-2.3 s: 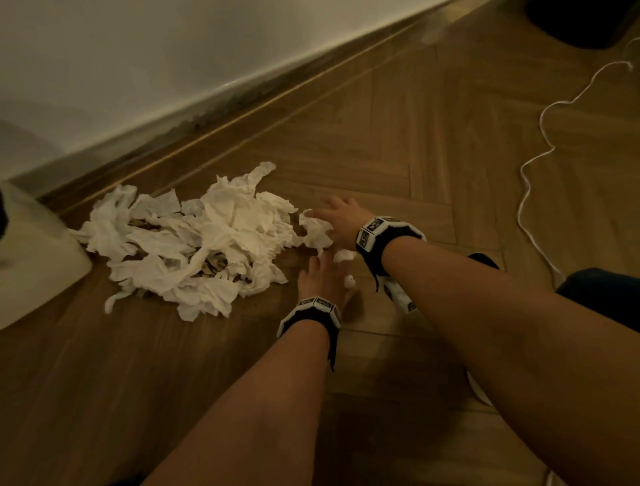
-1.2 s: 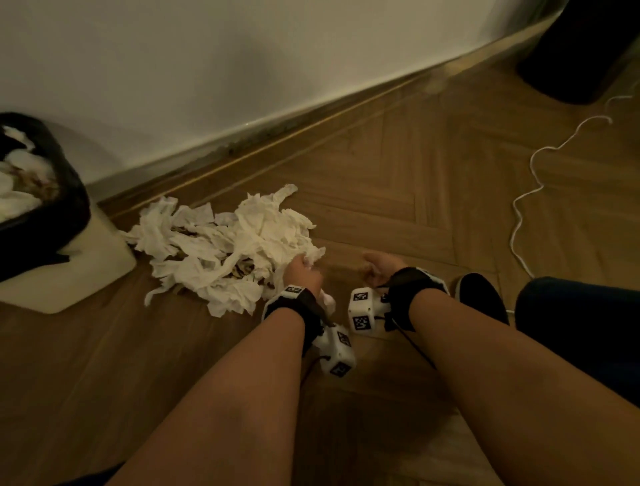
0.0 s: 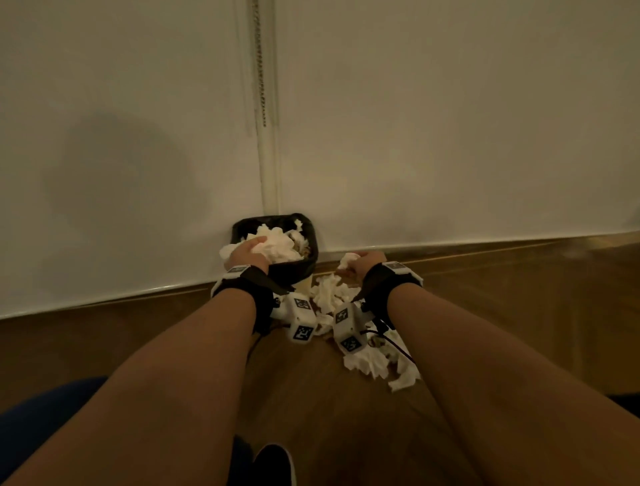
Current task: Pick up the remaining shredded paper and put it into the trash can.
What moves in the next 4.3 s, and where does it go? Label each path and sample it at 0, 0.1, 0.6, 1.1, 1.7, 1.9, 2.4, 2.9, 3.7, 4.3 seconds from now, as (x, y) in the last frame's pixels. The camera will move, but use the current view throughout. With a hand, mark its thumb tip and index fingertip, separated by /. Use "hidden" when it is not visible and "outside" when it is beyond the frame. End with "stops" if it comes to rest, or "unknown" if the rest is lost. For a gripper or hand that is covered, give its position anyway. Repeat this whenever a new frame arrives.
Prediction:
small bunch of white paper scraps: (240, 251) (250, 244) (250, 247) (261, 243) (267, 241) (267, 250) stops
small white paper wad: (348, 262) (337, 257) (298, 242) (286, 249) hidden hidden hidden hidden hidden hidden
large bunch of white paper strips: (366, 361) (366, 361) (366, 361) (366, 361) (366, 361) (366, 361) (366, 361) (366, 361) (366, 357) (375, 345)
crumpled white paper strip: (405, 379) (405, 379) (405, 379) (405, 379) (405, 379) (405, 379) (405, 379) (405, 379) (432, 390) (438, 407)
left hand: (258, 250)/(264, 239) (236, 252)/(244, 237) (237, 252)/(235, 247) (272, 254)/(272, 247) (281, 253)/(272, 248) (285, 259)/(280, 257) (353, 324)/(359, 319) (382, 383)/(388, 371) (349, 343)/(351, 353) (368, 349)/(367, 356)
right hand: (343, 264)/(343, 257) (335, 259)/(333, 253) (302, 241)/(298, 241) (271, 272)/(281, 254) (286, 273)/(286, 265) (313, 265)/(307, 252) (426, 314)/(416, 312) (407, 378)/(401, 373) (436, 376)/(428, 377) (427, 383)/(424, 381)

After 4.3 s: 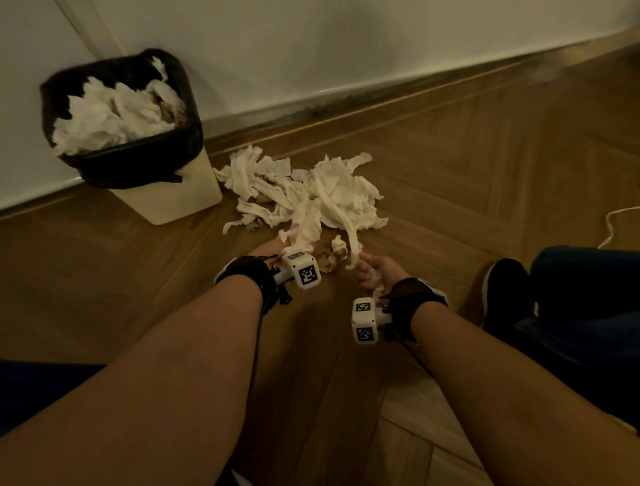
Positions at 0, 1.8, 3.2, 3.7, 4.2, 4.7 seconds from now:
large bunch of white paper strips: (302, 230) (94, 77) (91, 83) (91, 102) stops
crumpled white paper strip: (375, 281) (244, 114) (140, 93) hidden hidden hidden
long white paper strip: hidden (273, 254) (273, 254) (273, 254) (273, 254) (285, 265)
brown and white paper scraps: (333, 253) (333, 253) (333, 253) (333, 253) (333, 253) (324, 265)
left hand: (293, 237)/(295, 244) (83, 76)/(78, 72) (112, 96)/(105, 99) (186, 91)/(190, 80) (258, 246)/(273, 230) (281, 264)/(278, 228)
right hand: (363, 260)/(358, 259) (233, 117)/(246, 104) (126, 78)/(120, 66) (258, 90)/(246, 89) (332, 224)/(338, 220) (312, 267)/(336, 238)

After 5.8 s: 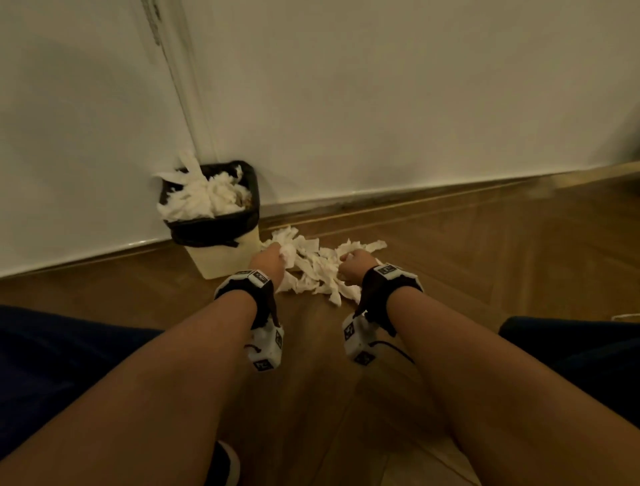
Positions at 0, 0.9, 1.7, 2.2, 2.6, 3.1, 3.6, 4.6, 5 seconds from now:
long white paper strip: (277, 255) (178, 166) (214, 193) hidden hidden hidden hidden hidden hidden
brown and white paper scraps: (346, 265) (242, 172) (239, 197) (246, 188) stops
twisted white paper strip: hidden hidden hidden hidden hidden (218, 309) (218, 309) (221, 308) (245, 304)
handful of white and tan paper: (297, 284) (297, 284) (297, 284) (297, 284) (297, 284) (297, 284) (297, 284) (275, 289) (280, 294)
left hand: (278, 253)/(276, 249) (172, 169)/(169, 154) (207, 193)/(204, 191) (193, 188)/(200, 176) (255, 196)/(260, 188) (297, 310)/(302, 311) (264, 302)/(230, 285) (259, 299)/(238, 284) (258, 311)/(254, 310)
right hand: (342, 267)/(338, 264) (240, 174)/(246, 170) (227, 185)/(235, 186) (241, 184)/(236, 178) (310, 194)/(301, 196) (367, 272)/(366, 272) (339, 301)/(339, 295) (275, 304)/(265, 300) (279, 299)/(277, 297)

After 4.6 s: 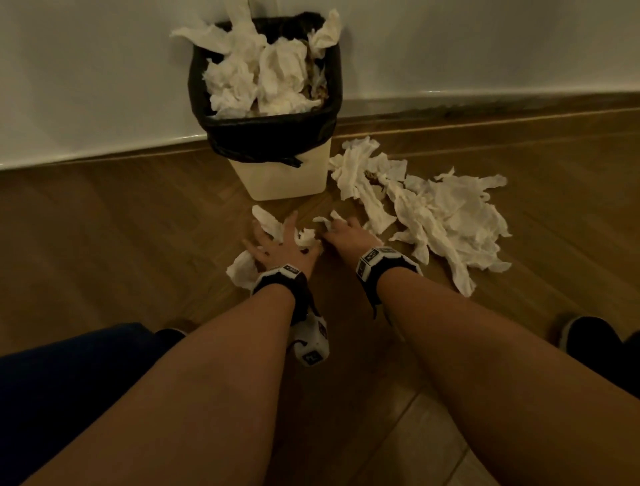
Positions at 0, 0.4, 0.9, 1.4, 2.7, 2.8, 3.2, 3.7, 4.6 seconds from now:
twisted white paper strip: (270, 243) (300, 239) (328, 232) (316, 183) (260, 57) (264, 69) (260, 86) (245, 86) (248, 83)
handful of white and tan paper: (338, 223) (344, 230) (381, 242) (439, 192) (303, 93) (302, 101) (293, 90) (283, 82) (294, 73)
left hand: (319, 239)/(293, 213) (315, 251)/(310, 247) (320, 240)/(313, 232) (317, 182)/(307, 169) (244, 65)/(270, 56) (245, 73)/(269, 73) (252, 110)/(259, 114) (269, 111)/(263, 118) (264, 116)/(263, 109)
right hand: (337, 246)/(325, 236) (343, 241)/(340, 235) (389, 231)/(378, 221) (464, 194)/(441, 176) (318, 74)/(315, 68) (310, 80)/(312, 72) (308, 125)/(290, 114) (277, 95)/(287, 101) (285, 69)/(297, 83)

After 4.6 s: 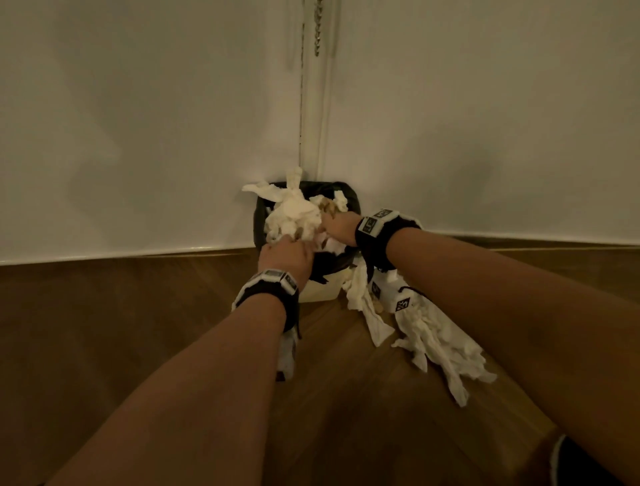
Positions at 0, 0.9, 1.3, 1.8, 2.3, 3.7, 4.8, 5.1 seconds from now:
white paper piece: (377, 326) (377, 326) (377, 326) (375, 319) (374, 325) (320, 164) (283, 197) (296, 207)
narrow white paper strip: (457, 388) (457, 388) (457, 388) (447, 388) (473, 393) (458, 200) (337, 206) (328, 219)
left hand: (306, 251)/(303, 243) (375, 339)/(374, 337) (390, 344)/(393, 330) (382, 342)/(374, 336) (384, 346)/(377, 350) (305, 153)/(332, 141) (284, 199)/(285, 201) (294, 211)/(293, 209)
right hand: (325, 224)/(329, 228) (434, 319)/(430, 323) (448, 362)/(439, 360) (441, 366)/(440, 363) (469, 360)/(464, 366) (460, 197)/(457, 184) (339, 206)/(338, 210) (322, 232)/(327, 216)

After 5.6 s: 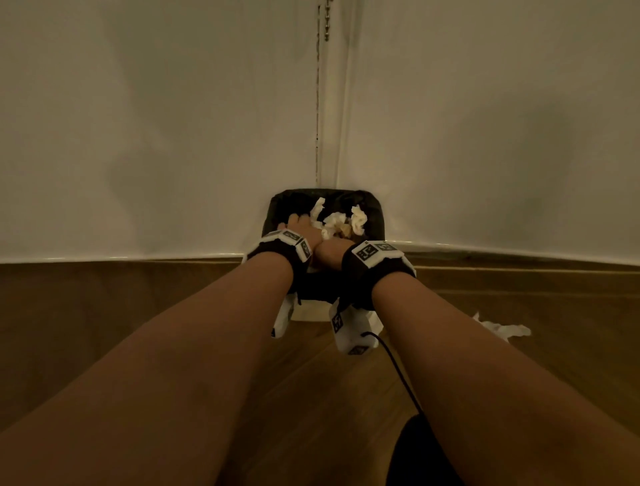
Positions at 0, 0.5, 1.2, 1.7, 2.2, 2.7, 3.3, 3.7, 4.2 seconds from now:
narrow white paper strip: (363, 244) (382, 259) (382, 259) (382, 259) (382, 259) (382, 259) (382, 259) (382, 259) hidden
crumpled white paper bunch: (376, 307) (376, 307) (384, 299) (389, 293) (385, 312) (400, 323) (402, 278) (371, 190) (342, 166)
crumpled brown paper scrap: (406, 339) (406, 339) (401, 328) (397, 321) (406, 332) (438, 338) (473, 303) (428, 255) (371, 226)
left hand: (314, 250)/(308, 228) (299, 194)/(299, 192) (420, 315)/(426, 305) (371, 324)/(385, 298) (369, 343)/(371, 327) (390, 325)/(382, 322) (407, 293)/(388, 275) (367, 207)/(348, 199) (333, 192)/(327, 183)
right hand: (313, 260)/(318, 248) (386, 219)/(374, 218) (460, 328)/(454, 331) (395, 342)/(389, 326) (398, 357)/(395, 347) (430, 343)/(432, 327) (471, 319)/(467, 288) (423, 268)/(424, 244) (362, 231)/(371, 221)

